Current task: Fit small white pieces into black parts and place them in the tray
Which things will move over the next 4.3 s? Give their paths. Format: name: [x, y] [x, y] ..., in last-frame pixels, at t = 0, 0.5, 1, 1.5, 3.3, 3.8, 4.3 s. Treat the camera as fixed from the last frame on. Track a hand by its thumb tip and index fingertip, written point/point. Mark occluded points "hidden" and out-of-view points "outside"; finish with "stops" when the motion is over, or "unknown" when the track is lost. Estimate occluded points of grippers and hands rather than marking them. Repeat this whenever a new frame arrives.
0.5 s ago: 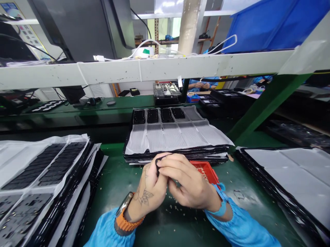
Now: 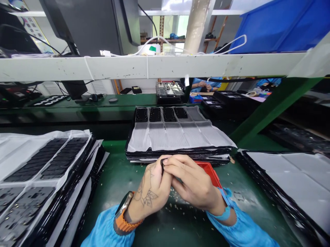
flat black plastic part: [162, 165] [168, 157] [170, 161] [172, 158] [170, 159] [173, 157] [176, 155]
left hand: [167, 167]/[174, 158] [168, 160]/[172, 158] [171, 163]/[172, 161] [172, 159]/[172, 160] [165, 162]/[167, 163] unknown
right hand: [171, 173]/[163, 171] [185, 158]/[184, 157] [178, 157]/[174, 156] [177, 152]/[178, 159] [173, 159]/[168, 160] unknown

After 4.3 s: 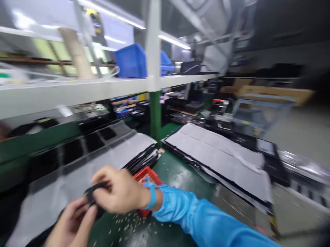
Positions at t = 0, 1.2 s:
flat black plastic part: [96, 196] outside
right hand: [93, 196]/[89, 185] [105, 213]/[116, 221]

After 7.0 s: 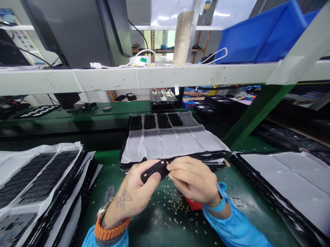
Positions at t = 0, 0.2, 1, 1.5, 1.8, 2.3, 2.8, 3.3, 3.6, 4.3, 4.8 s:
flat black plastic part: [155, 172] [158, 170] [163, 178] [163, 180] [161, 176] [163, 178] [164, 177] [163, 173] [162, 174] [159, 173] [158, 174]
left hand: [159, 172]/[165, 163] [162, 171]/[167, 161] [164, 180]/[161, 189] [162, 181]/[167, 186] [162, 178]/[171, 175] [164, 180]/[167, 183] [162, 179]/[167, 177] [161, 175]/[164, 177] [160, 178]/[166, 176] [160, 174]/[167, 170] [162, 172]/[166, 164]
right hand: [171, 175]/[168, 178] [174, 169]/[171, 166] [171, 168]/[171, 174] [171, 171]/[173, 177] [175, 171]/[176, 174] [173, 169]/[169, 173] [171, 167]/[165, 168] [169, 165]/[161, 164] [169, 167]/[159, 163] [174, 169]/[168, 160] [170, 178]/[166, 172]

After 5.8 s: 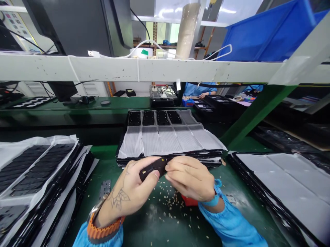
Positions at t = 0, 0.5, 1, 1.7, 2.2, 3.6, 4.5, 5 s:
flat black plastic part: [153, 169] [163, 172] [164, 170] [168, 171] [164, 163] [170, 167] [171, 161] [172, 159]
left hand: [157, 171]/[163, 161] [167, 172]/[171, 174] [169, 169]/[170, 174] [173, 171]/[169, 180] [159, 158]/[163, 162] [162, 163]/[164, 167] [169, 164]/[167, 164] [160, 156]/[164, 156]
right hand: [170, 175]/[168, 178] [173, 167]/[168, 161] [172, 162]/[168, 162] [173, 162]/[171, 164] [171, 157]/[173, 160] [169, 160]/[172, 168] [174, 155]/[175, 158] [179, 160]/[179, 161]

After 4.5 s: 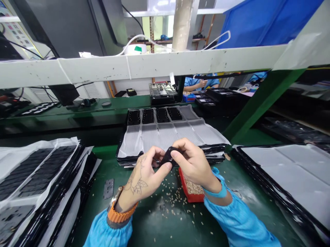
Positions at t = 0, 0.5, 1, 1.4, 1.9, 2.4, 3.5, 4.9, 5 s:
left hand: [166, 161]/[165, 161] [157, 153]/[161, 152] [156, 156]/[162, 156] [158, 155]/[162, 157] [159, 156]/[164, 159] [154, 155]/[161, 154] [155, 158]/[164, 157] [157, 151]/[157, 154] [157, 152]/[157, 157]
right hand: [171, 151]/[172, 154] [176, 156]/[175, 157] [177, 158]/[174, 161] [176, 159]/[171, 155] [177, 155]/[175, 160] [178, 163]/[173, 157] [182, 161]/[181, 161] [171, 154]/[172, 153] [170, 156]/[172, 156]

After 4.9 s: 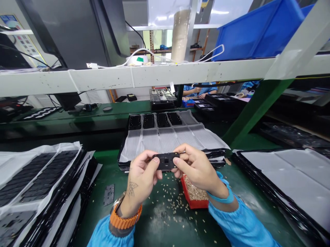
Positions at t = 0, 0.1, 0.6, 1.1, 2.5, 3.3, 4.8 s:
flat black plastic part: [166, 161] [166, 163] [163, 166] [192, 205] [183, 191] [173, 183] [186, 116]
left hand: [159, 156]/[158, 159] [158, 157]/[159, 161] [166, 158]/[162, 168] [194, 188]/[194, 196] [183, 180]/[184, 181] [177, 172]/[177, 179] [142, 152]/[143, 146]
right hand: [172, 159]/[173, 157] [171, 161]/[173, 161] [169, 166]/[174, 168] [207, 190]/[196, 190] [191, 172]/[190, 169] [179, 172]/[173, 175] [189, 113]/[188, 114]

